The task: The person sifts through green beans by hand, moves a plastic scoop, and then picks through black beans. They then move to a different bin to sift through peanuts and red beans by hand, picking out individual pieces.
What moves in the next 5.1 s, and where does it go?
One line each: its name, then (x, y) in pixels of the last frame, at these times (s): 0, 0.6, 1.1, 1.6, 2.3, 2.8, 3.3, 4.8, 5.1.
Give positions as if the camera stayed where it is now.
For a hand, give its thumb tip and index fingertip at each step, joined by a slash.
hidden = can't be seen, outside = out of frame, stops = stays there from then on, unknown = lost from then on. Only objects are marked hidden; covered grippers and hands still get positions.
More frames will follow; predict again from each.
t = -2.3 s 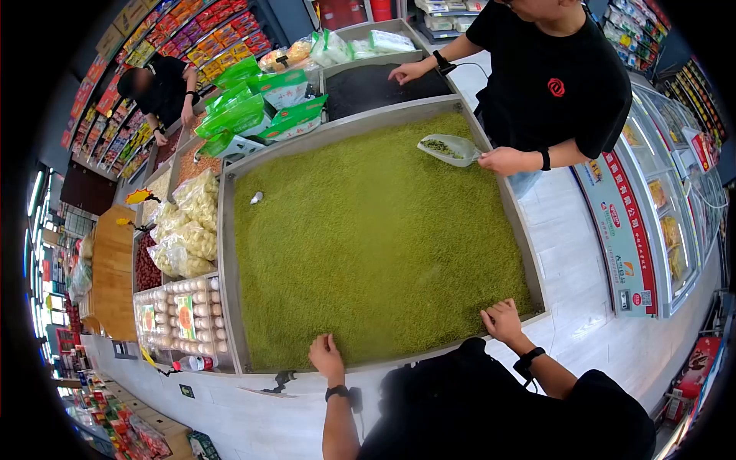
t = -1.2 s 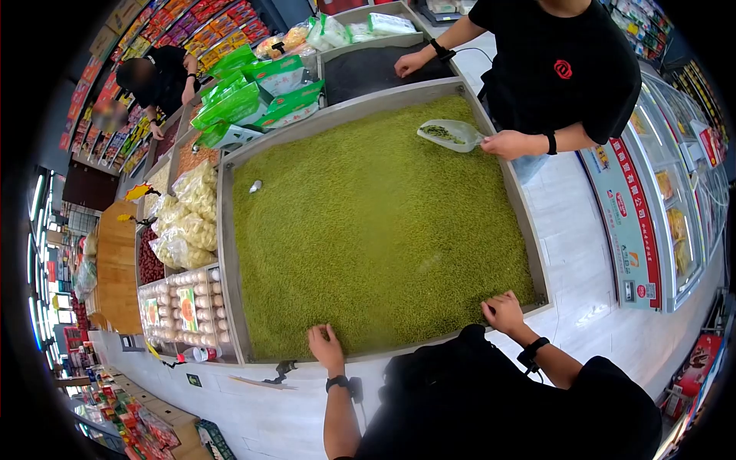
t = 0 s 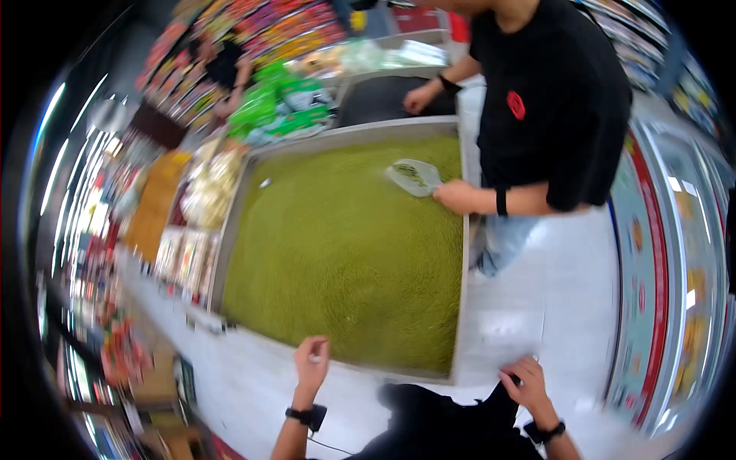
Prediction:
small white wrapped packet: hidden hidden hidden hidden hidden (382, 96) (382, 96) (383, 102) (360, 98)
left hand: (325, 341)/(323, 338) (607, 212)/(604, 212) (585, 98)/(583, 98) (535, 65)/(532, 63) (396, 104)/(397, 109) (465, 50)/(462, 49) (429, 63)/(428, 65) (433, 69)/(433, 68) (433, 69)/(434, 68)
right hand: (502, 370)/(506, 371) (639, 158)/(638, 152) (575, 81)/(573, 79) (451, 47)/(447, 48) (375, 109)/(369, 114) (411, 88)/(405, 93) (391, 69)/(390, 73) (380, 94)/(379, 97) (361, 86)/(358, 89)

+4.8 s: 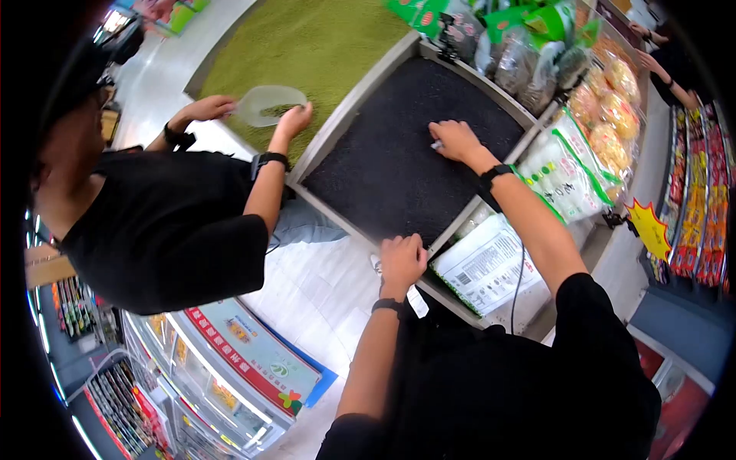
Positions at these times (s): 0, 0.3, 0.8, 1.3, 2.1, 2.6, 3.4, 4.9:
small white wrapped packet: (437, 145) (452, 110) (459, 98) stops
left hand: (421, 245)/(418, 246) (421, 245)/(417, 246) (420, 247)/(416, 243) (416, 226)/(413, 234) (414, 228)/(408, 218) (417, 225)/(398, 208) (412, 226)/(408, 222) (412, 227)/(409, 221)
right hand: (442, 142)/(436, 136) (458, 112)/(449, 102) (478, 161)/(471, 149) (474, 181)/(471, 170) (476, 185)/(473, 171) (476, 185)/(472, 172) (415, 116)/(396, 95) (384, 87)/(380, 85)

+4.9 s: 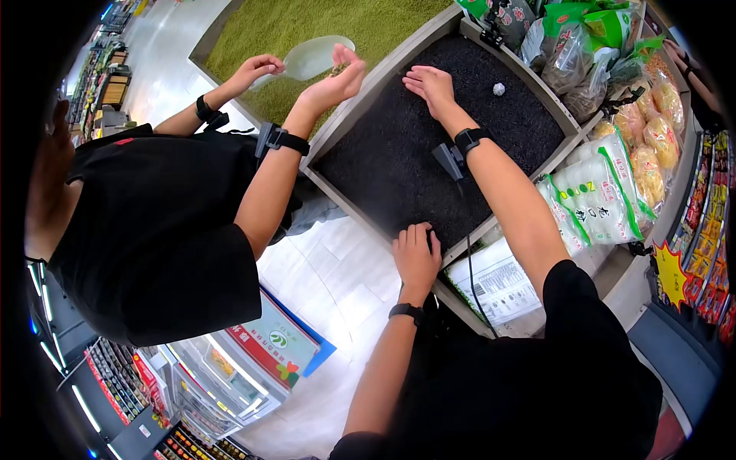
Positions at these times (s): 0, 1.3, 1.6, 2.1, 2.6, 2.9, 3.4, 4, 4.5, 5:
left hand: (432, 231)/(429, 225) (434, 233)/(432, 235) (435, 234)/(432, 228) (438, 212)/(402, 194) (432, 208)/(413, 185) (434, 228)/(439, 215) (433, 227)/(434, 215) stops
right hand: (415, 67)/(410, 63) (556, 201)/(552, 199) (534, 206)/(531, 199) (528, 119)/(545, 120) (450, 106)/(430, 107) (494, 131)/(488, 123) (502, 120)/(529, 116) (457, 99)/(448, 89) (521, 113)/(540, 109) (459, 96)/(452, 98)

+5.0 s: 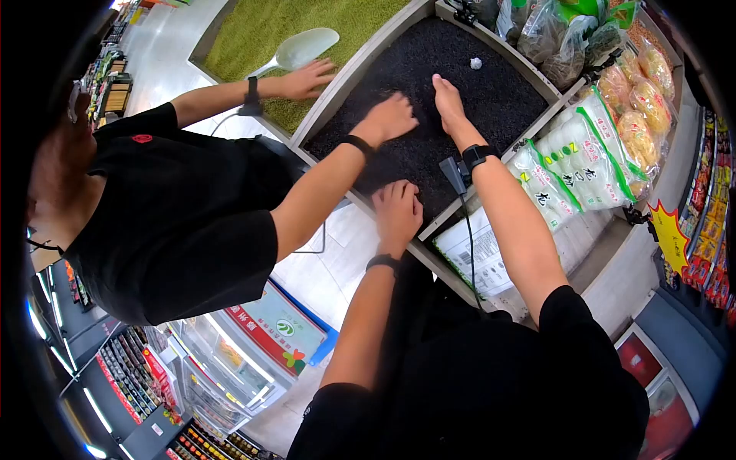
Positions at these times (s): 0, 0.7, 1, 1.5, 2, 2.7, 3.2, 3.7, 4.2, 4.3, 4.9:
left hand: (415, 196)/(415, 189) (432, 205)/(419, 167) (423, 179)/(408, 152) (387, 112)/(385, 104) (420, 181)/(427, 175) (416, 171)/(436, 160) (399, 140)/(409, 132) (381, 80)/(411, 85) (401, 81)/(434, 101) (413, 100)/(432, 106) (374, 107)/(377, 98)
right hand: (435, 73)/(431, 75) (453, 125)/(482, 120) (428, 120)/(451, 128) (406, 88)/(401, 85) (465, 129)/(460, 127) (460, 145)/(451, 137) (430, 118)/(428, 112) (375, 109)/(385, 81) (408, 122)/(430, 99) (416, 120)/(437, 101) (442, 149)/(462, 125)

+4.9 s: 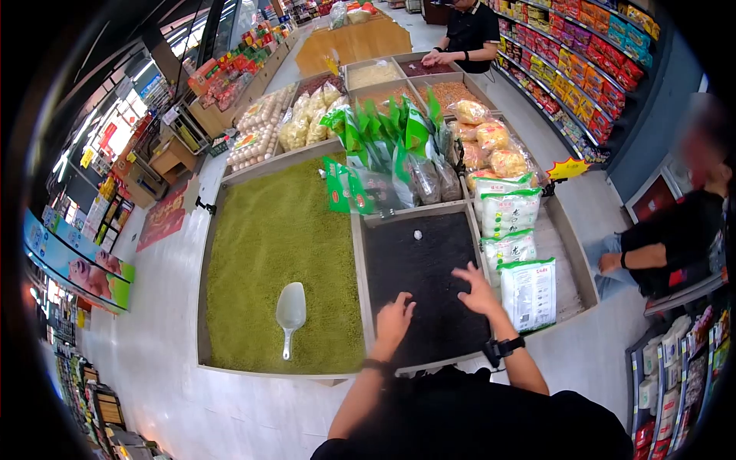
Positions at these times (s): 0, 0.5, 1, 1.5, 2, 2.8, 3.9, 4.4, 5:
left hand: (412, 302)/(408, 296) (391, 330)/(385, 311) (392, 328)/(383, 312) (388, 328)/(384, 314) (428, 346)/(430, 337) (576, 309)/(583, 297) (569, 272)/(571, 279) (590, 248)/(588, 247) (566, 163)/(561, 160)
right hand: (463, 285)/(459, 266) outside (641, 446)/(647, 447) unknown

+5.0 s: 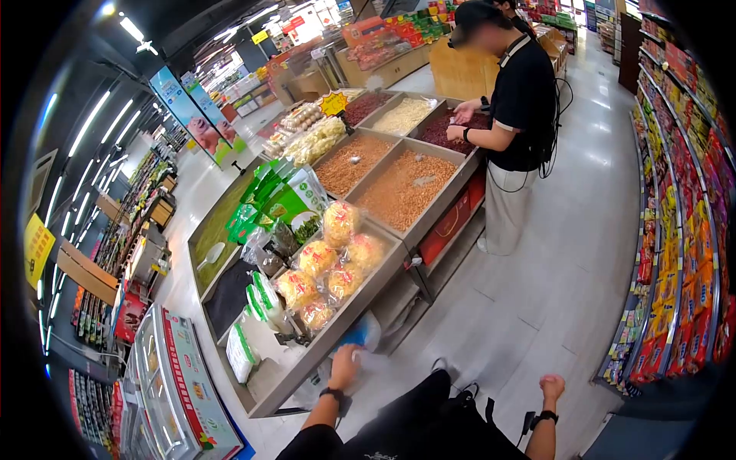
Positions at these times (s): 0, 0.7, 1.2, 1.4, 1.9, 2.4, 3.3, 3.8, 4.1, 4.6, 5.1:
left hand: (358, 354)/(358, 347) (393, 282)/(375, 264) (402, 263)/(387, 249) (399, 263)/(384, 250) (405, 233)/(394, 224) (408, 222)/(390, 210) (412, 218)/(401, 213) (399, 203)/(400, 208) (391, 199)/(394, 205) (396, 210)/(396, 208) (394, 197)/(393, 208)
right hand: (543, 377)/(545, 374) (573, 331)/(573, 332) (553, 288)/(550, 290) (534, 268)/(533, 270) (479, 215)/(479, 215) (427, 185)/(426, 174) (410, 211)/(413, 208) (404, 191)/(405, 194) (416, 173)/(415, 180) (417, 184)/(417, 186) (415, 182)/(416, 188)

